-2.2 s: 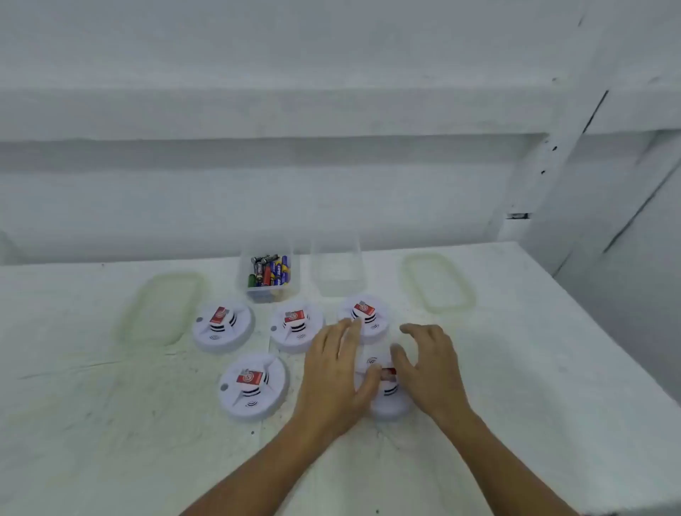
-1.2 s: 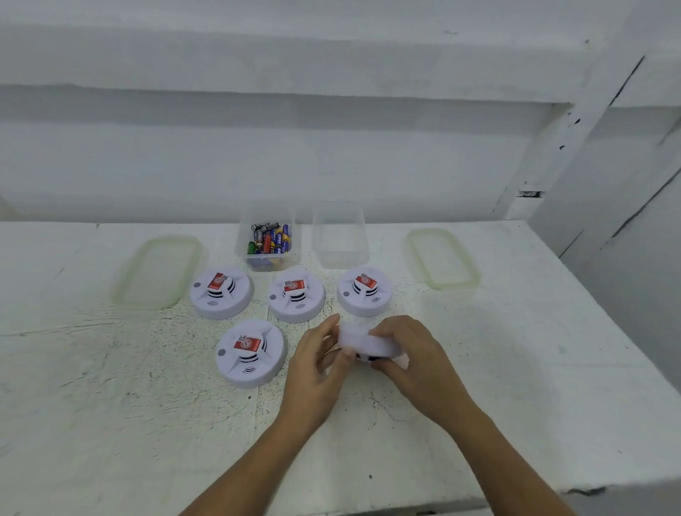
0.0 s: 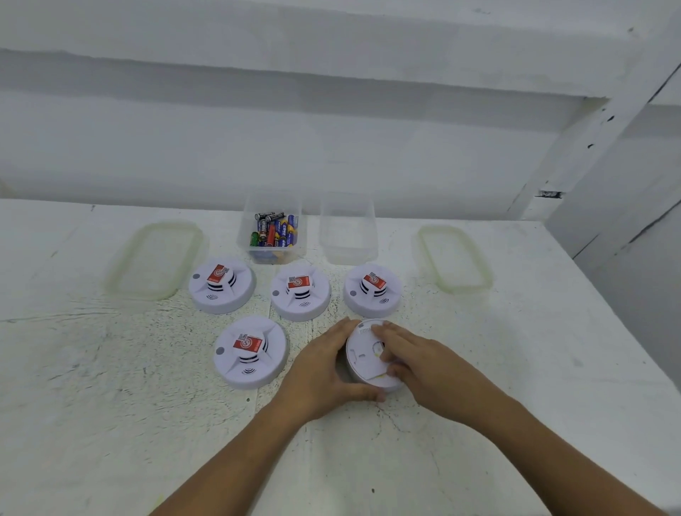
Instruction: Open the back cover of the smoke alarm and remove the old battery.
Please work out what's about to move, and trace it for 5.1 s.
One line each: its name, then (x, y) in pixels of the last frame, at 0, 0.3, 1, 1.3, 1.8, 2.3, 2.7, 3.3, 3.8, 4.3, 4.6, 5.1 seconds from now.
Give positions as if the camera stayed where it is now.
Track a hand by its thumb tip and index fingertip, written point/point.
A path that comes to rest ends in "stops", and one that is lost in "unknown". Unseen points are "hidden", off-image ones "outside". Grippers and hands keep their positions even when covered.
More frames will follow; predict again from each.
white round smoke alarm: (376, 354) (376, 353) (381, 354) (380, 354) (373, 356) (369, 356) (364, 350) (360, 347) stops
white oblong back cover: (375, 352) (377, 351) (412, 314) (444, 338) (444, 340) stops
black AA battery: hidden hidden (398, 347) (398, 347) (392, 347) (383, 344) (375, 331) (354, 224) (359, 245) stops
black AA battery: hidden hidden (389, 349) (388, 348) (383, 349) (372, 350) (366, 345) (363, 344) (364, 344) (363, 343) stops
left hand: (391, 396)/(376, 329) (388, 397)/(376, 328) (390, 401)/(376, 330) (390, 399)/(368, 318) (388, 399)/(364, 319) (391, 400)/(361, 315) (385, 388)/(354, 313) (384, 386)/(349, 303) (384, 386)/(349, 303) (383, 390)/(344, 306) (381, 391)/(347, 312) (381, 390)/(348, 310)
right hand: (388, 357)/(374, 337) (393, 355)/(368, 332) (406, 327)/(416, 310) (437, 334)/(442, 306) (390, 332)/(385, 332) (376, 333)/(372, 329) (370, 329)/(379, 327) (358, 211)/(354, 213) (364, 227)/(353, 230) (379, 250)/(372, 247) (373, 351)/(366, 350) (386, 361)/(381, 353)

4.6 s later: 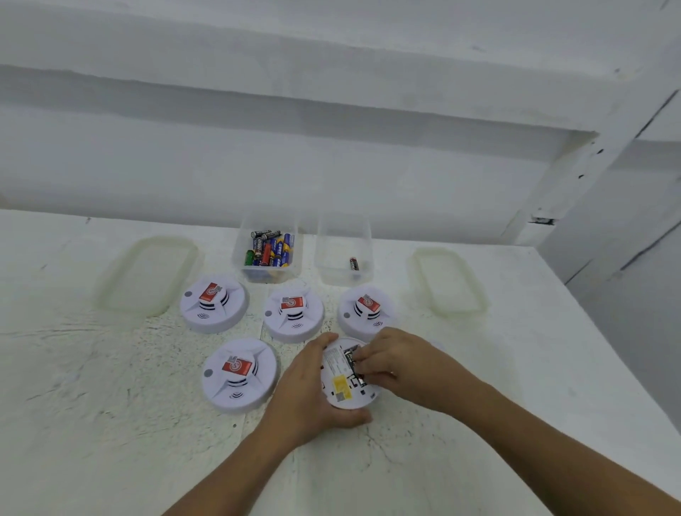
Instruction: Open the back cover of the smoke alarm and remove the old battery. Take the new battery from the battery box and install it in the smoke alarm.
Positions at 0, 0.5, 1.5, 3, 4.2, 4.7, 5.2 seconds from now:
white round smoke alarm: (351, 373) (350, 373) (349, 375) (282, 358) (143, 360) stops
black AA battery: (355, 365) (356, 362) (358, 238) (356, 245) stops
black and silver battery: hidden hidden hidden hidden hidden (247, 250) (197, 268)
left hand: (373, 421)/(340, 336) (372, 420)/(341, 334) (373, 419)/(337, 329) (307, 412)/(271, 317) (170, 404)/(133, 313) (156, 396)/(137, 323) (151, 395)/(135, 323)
right hand: (365, 378)/(358, 377) (378, 388)/(374, 379) (368, 237)/(359, 236) (340, 259)/(341, 267) (255, 249)/(258, 250) (251, 238)/(249, 240) (198, 279)/(196, 262)

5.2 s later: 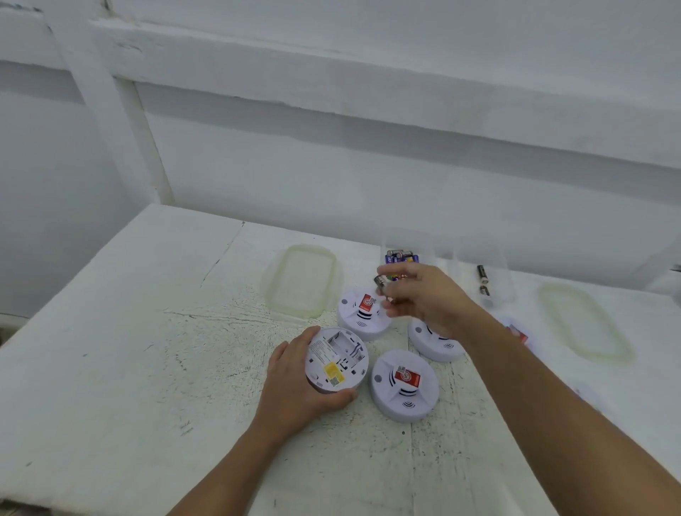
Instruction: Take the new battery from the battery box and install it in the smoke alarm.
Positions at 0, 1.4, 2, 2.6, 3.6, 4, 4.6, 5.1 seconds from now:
black and silver battery: (383, 282) (342, 350) stops
green AA battery: hidden hidden hidden hidden (402, 244) (383, 264) (357, 321) (347, 340)
right hand: (385, 292)/(379, 276) (353, 355)/(342, 349) (352, 353)/(337, 349) (397, 248)/(392, 252) (404, 237)/(400, 233) (383, 268)/(382, 260) (354, 322)/(349, 308) (341, 337)/(331, 325)

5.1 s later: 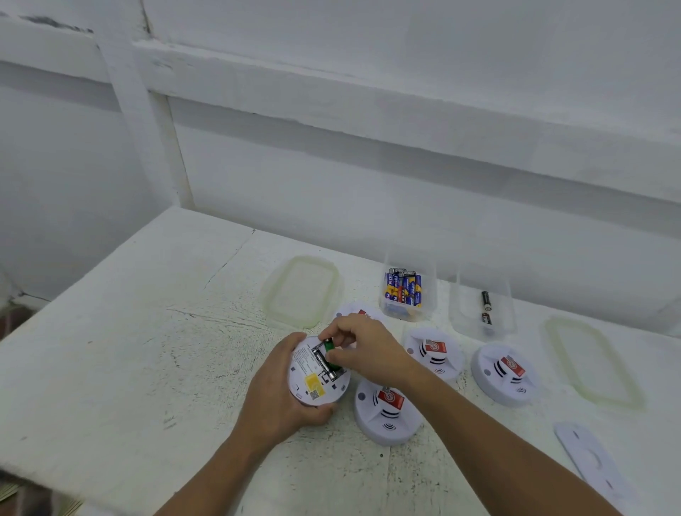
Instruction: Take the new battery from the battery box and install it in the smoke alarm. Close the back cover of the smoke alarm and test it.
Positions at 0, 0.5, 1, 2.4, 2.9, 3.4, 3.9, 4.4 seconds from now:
white round smoke alarm: (319, 370) (340, 366) (450, 398) (548, 484) stops
white oblong back cover: (594, 463) (594, 463) (594, 463) (594, 463) (597, 461) (572, 459) (542, 474) (542, 475)
black and silver battery: (325, 363) (345, 356) (458, 389) (556, 480) (550, 477) (557, 488) hidden hidden
green AA battery: (333, 353) (355, 351) (470, 389) (555, 477) (563, 479) (570, 492) hidden hidden
left hand: (335, 406)/(314, 338) (358, 403)/(340, 330) (464, 449)/(451, 351) outside/(557, 449) outside/(534, 438) outside/(544, 446) outside/(548, 447) outside/(549, 452)
right hand: (327, 350)/(320, 337) (345, 325)/(343, 334) (459, 366)/(465, 374) (553, 449)/(548, 457) (583, 462)/(600, 472) (575, 488)/(580, 475) (554, 504)/(546, 485) (551, 498)/(544, 479)

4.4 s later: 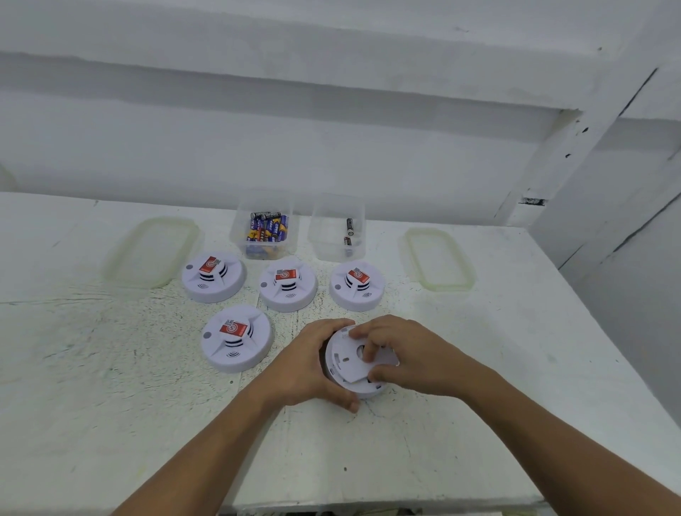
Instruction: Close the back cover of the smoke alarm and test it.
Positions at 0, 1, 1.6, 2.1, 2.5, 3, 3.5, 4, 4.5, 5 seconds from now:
white round smoke alarm: (359, 362) (357, 361) (359, 361) (368, 334) (354, 331) stops
left hand: (358, 411)/(362, 333) (361, 412)/(357, 327) (363, 409)/(358, 330) (343, 339)/(350, 341) (335, 335)/(337, 325) (334, 336)/(336, 323) (333, 337)/(334, 323) (332, 334)/(331, 313) stops
right hand: (368, 370)/(363, 357) (354, 370)/(342, 333) (374, 372)/(358, 350) (390, 331)/(379, 314) (378, 322)/(364, 324) (380, 327)/(366, 330) (379, 327)/(367, 333) (379, 334)/(364, 324) stops

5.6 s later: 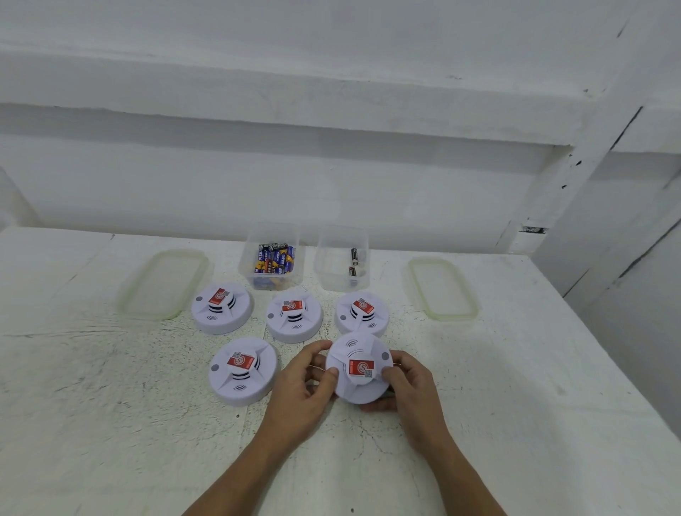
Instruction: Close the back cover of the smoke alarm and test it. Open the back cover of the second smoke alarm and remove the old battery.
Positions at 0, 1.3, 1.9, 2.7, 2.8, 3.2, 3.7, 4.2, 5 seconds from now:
white round smoke alarm: (360, 367) (360, 367) (361, 373) (356, 382) stops
white round smoke alarm: (362, 314) (362, 314) (362, 314) (362, 314) (363, 314) (370, 309) (364, 305) (370, 365) (470, 428)
left hand: (336, 369)/(337, 346) (336, 371)/(336, 346) (341, 371)/(336, 355) (356, 322)/(340, 330) (364, 318)/(349, 330) (367, 302)/(354, 316) (362, 303)/(347, 292) (387, 421)/(359, 333) (477, 480)/(453, 377)
right hand: (381, 364)/(369, 358) (383, 368)/(371, 358) (383, 370)/(381, 346) (389, 323)/(388, 321) (382, 319)/(389, 329) (386, 321)/(392, 302) (395, 319)/(383, 299) (406, 378)/(386, 358) (473, 447)/(467, 434)

